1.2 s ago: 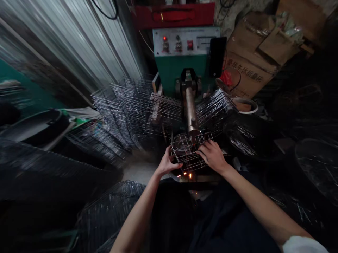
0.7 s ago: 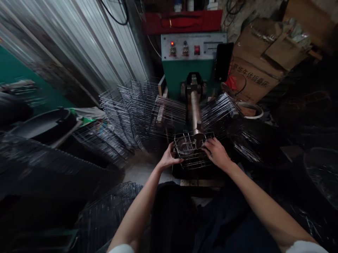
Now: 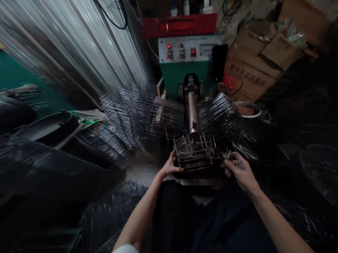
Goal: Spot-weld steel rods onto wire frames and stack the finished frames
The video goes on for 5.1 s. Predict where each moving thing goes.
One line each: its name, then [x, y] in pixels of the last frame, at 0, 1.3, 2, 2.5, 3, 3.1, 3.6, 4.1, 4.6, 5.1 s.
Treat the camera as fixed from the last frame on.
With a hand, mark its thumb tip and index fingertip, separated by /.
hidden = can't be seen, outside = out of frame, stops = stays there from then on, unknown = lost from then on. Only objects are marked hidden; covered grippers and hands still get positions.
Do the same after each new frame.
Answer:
wire grid basket frame: [194, 153] [202, 162] [197, 155] [194, 149] [195, 147] [193, 149] [192, 172] [201, 169] [202, 164] [197, 159]
short steel rod: hidden hidden hidden hidden [237, 154] [234, 161] [221, 191] hidden hidden hidden
left hand: [183, 171]/[178, 150] [195, 171]/[187, 146] [194, 157]/[184, 136] [191, 151]/[182, 126] [185, 165]/[176, 145] [184, 168]/[175, 148] [185, 186]/[175, 156] [196, 179]/[189, 145] [197, 175]/[189, 142] [195, 167]/[186, 135]
right hand: [224, 161]/[227, 161] [204, 169]/[199, 167] [200, 153]/[202, 153] [204, 146]/[204, 146] [232, 162]/[237, 161] [232, 165]/[236, 166] [212, 193]/[204, 189] [206, 177]/[199, 172] [207, 172]/[199, 169] [204, 165]/[196, 162]

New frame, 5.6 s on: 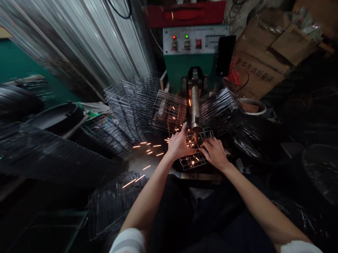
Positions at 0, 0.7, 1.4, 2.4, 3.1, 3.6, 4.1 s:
wire grid basket frame: [195, 150] [192, 145] [197, 171] [201, 155] [196, 147] [194, 143] [193, 142]
left hand: [195, 151]/[186, 123] [181, 159]/[168, 132] [187, 182]/[182, 152] [194, 162]/[186, 131] [191, 149]/[184, 121] [186, 143]/[174, 117] [172, 130]/[173, 133]
right hand: [200, 148]/[202, 148] [219, 147]/[215, 145] [209, 184]/[202, 182] [203, 159]/[196, 156] [202, 145]/[204, 143] [230, 150]/[229, 148] [205, 121]/[208, 123]

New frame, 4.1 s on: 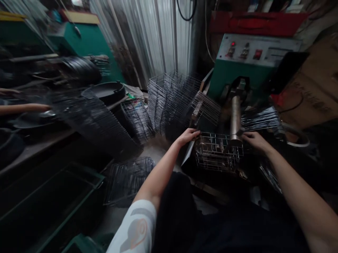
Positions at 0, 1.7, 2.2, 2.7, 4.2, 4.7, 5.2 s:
wire grid basket frame: [219, 152] hidden hidden [224, 220] [225, 223] [229, 239] [230, 232]
rectangular wire frame: hidden hidden hidden hidden [293, 129] outside [236, 251]
left hand: [203, 132]/[201, 135] [137, 157]/[125, 148] [142, 169]/[131, 170] [176, 123]/[171, 120] [185, 188]/[181, 177] [209, 206]/[210, 199] [203, 214]/[207, 218]

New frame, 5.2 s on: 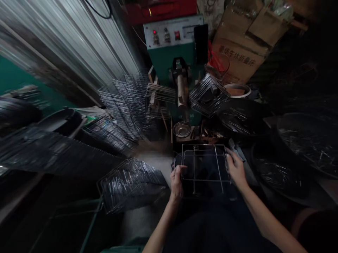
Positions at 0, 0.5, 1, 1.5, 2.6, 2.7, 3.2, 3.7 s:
rectangular wire frame: [207, 174] [205, 170] [207, 169] [207, 169] [188, 138] [195, 131] [210, 170] [208, 167]
left hand: [179, 166]/[187, 168] [182, 162]/[180, 156] [182, 163]/[181, 159] [185, 164]/[184, 157] [146, 163]/[134, 139] [160, 154]/[151, 136] [184, 157]/[184, 147] [184, 162]/[185, 151]
right hand: [227, 153]/[225, 147] [223, 151]/[220, 144] [223, 151]/[219, 147] [223, 157]/[221, 151] [215, 158]/[220, 130] [216, 153]/[223, 129] [223, 153]/[219, 144] [224, 158]/[220, 147]

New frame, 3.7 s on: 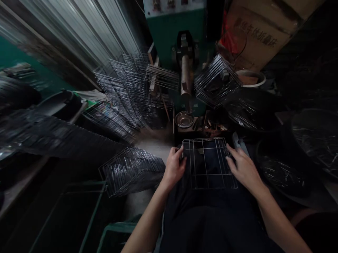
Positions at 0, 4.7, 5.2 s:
wire grid basket frame: [208, 163] [202, 155] [202, 155]

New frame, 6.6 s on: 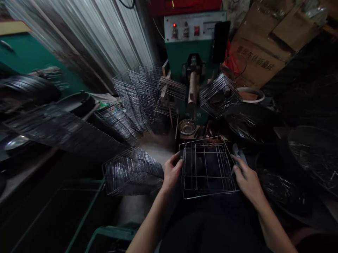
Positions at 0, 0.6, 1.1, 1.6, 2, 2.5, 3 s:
left hand: [183, 159]/[182, 152] [185, 161]/[185, 153] [185, 163]/[184, 153] [185, 165]/[184, 156] [186, 166]/[185, 157] [184, 169]/[183, 157] [185, 196]/[184, 158]
right hand: [234, 166]/[229, 156] [229, 170]/[226, 166] [229, 173]/[226, 166] [230, 178]/[226, 166] [229, 179]/[224, 163] [229, 178]/[224, 164] [229, 190]/[227, 165]

